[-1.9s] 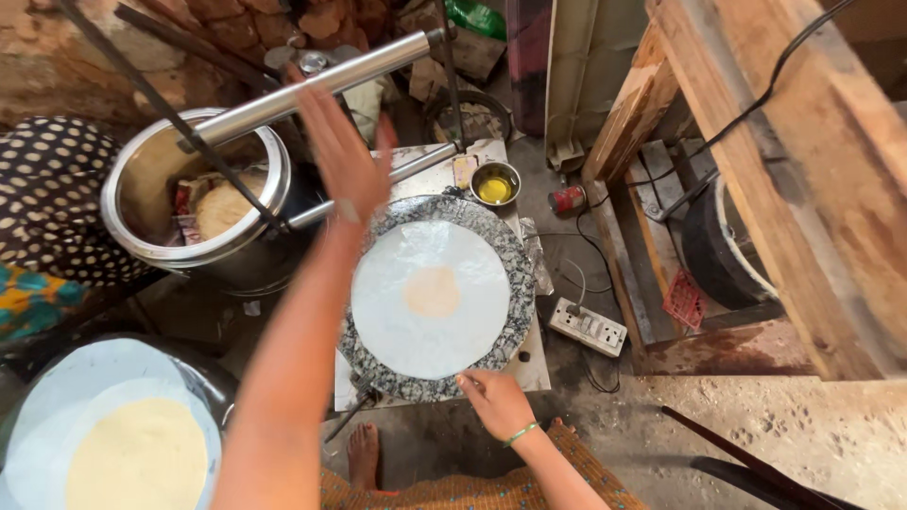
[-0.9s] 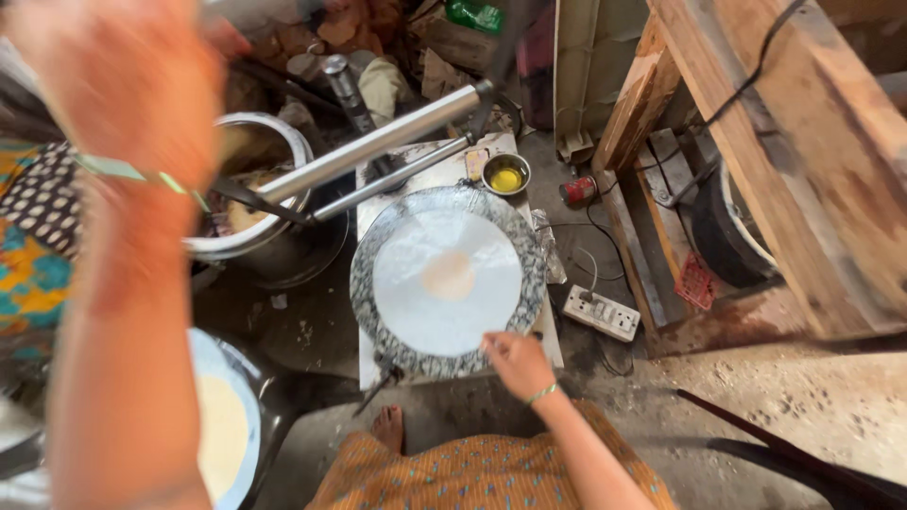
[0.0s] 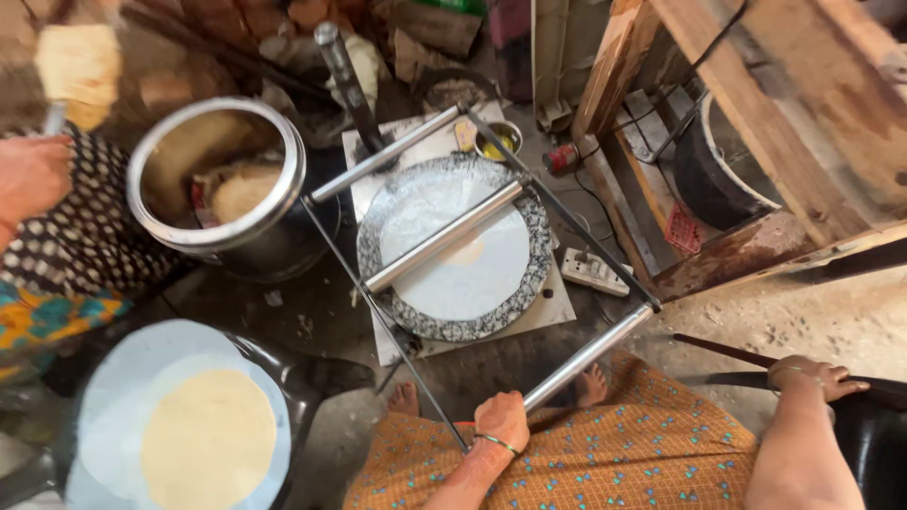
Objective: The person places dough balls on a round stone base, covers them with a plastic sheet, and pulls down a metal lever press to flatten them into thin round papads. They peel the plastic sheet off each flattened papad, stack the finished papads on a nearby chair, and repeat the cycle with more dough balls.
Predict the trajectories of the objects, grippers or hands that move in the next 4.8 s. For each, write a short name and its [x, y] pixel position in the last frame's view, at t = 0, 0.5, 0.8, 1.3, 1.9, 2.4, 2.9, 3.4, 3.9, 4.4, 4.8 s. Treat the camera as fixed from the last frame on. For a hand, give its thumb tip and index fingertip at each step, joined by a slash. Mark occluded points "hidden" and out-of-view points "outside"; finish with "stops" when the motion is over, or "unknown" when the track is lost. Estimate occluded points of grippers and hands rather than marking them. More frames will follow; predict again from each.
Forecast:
long dark wooden stick: [758, 360] [764, 366] [749, 324] [651, 300] [638, 289] [692, 233] [648, 267] [638, 285] [641, 294] [636, 295] [640, 302]
left hand: [515, 416]/[516, 410] [518, 423]/[518, 417] [518, 417]/[520, 410] [522, 412]/[523, 406] [524, 405]/[527, 402] [534, 404]/[519, 403] [523, 402]/[512, 406] [529, 402]/[505, 407] stops
right hand: [775, 366]/[808, 356] [791, 376]/[803, 371] [743, 332]/[765, 341] [670, 319]/[682, 315] [658, 313]/[683, 314] [710, 285]/[722, 277] [660, 292]/[678, 297] [658, 306]/[674, 327] [662, 313]/[676, 331] [658, 315]/[672, 331] [655, 320]/[676, 335]

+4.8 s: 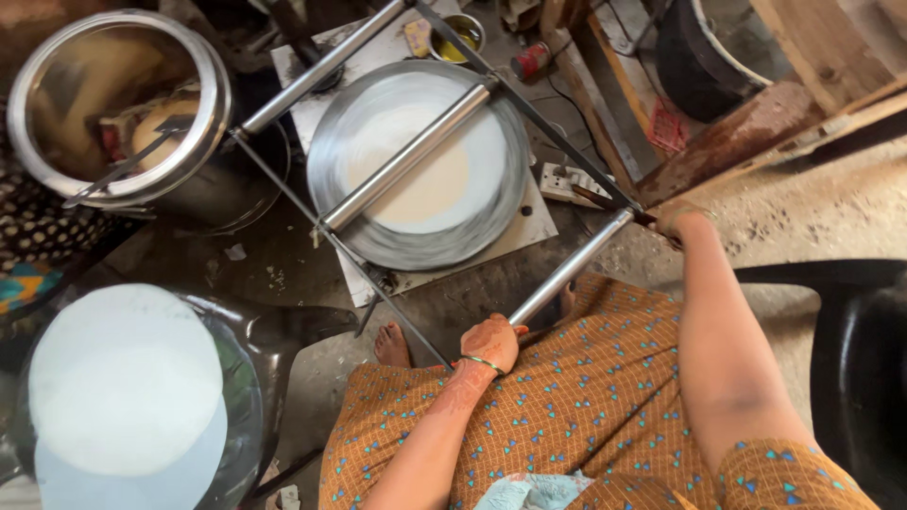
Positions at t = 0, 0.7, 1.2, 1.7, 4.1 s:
metal roller press frame: [407, 157] [413, 154] [417, 152] [424, 143] outside
round translucent plastic sheet: [421, 157] [421, 157] [421, 157] [421, 157] [401, 191]
long dark wooden stick: [624, 210] [737, 260] [739, 262] [727, 262] [721, 260]
left hand: [519, 326]/[498, 331] [520, 331]/[503, 331] [525, 329]/[512, 332] [522, 324]/[524, 326] [209, 82]/[151, 68]
right hand: [640, 228]/[661, 240] [795, 259]/[785, 257] [799, 260]/[810, 257] [760, 272]/[769, 270] [415, 234]/[414, 230]

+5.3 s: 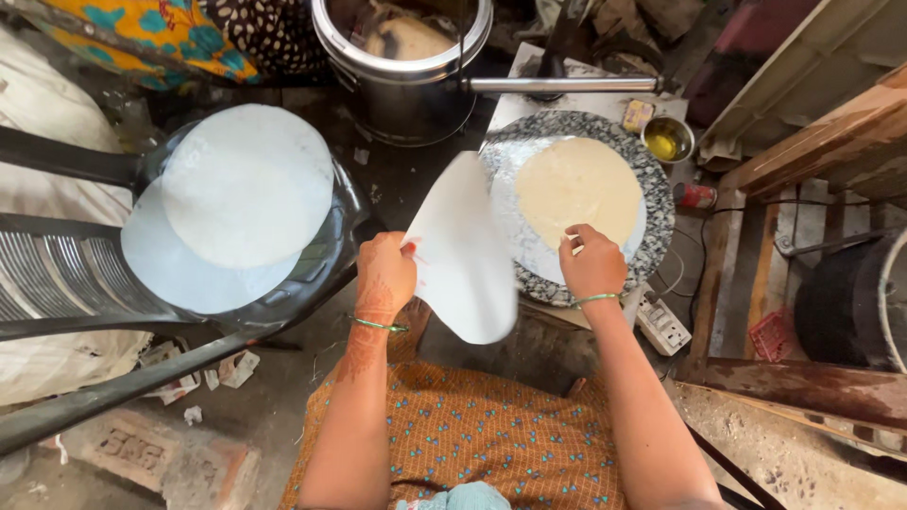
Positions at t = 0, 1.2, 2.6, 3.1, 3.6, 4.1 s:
round translucent plastic sheet: [462, 248] [493, 231] [577, 218] [561, 226] [560, 235] [567, 234]
round translucent plastic sheet: [570, 210] [578, 192] [238, 218] stops
pale papad dough: [578, 194] [586, 184] [243, 221] stops
left hand: [407, 249]/[418, 240] [434, 236]/[445, 234] [524, 241]/[525, 240] [504, 256]/[501, 245] [509, 272]/[500, 260] [511, 261]/[503, 258]
right hand: [568, 241]/[569, 236] [587, 216]/[599, 205] [654, 262]/[652, 264] [621, 256]/[623, 263] [653, 158]/[668, 159] [657, 127]/[653, 148]

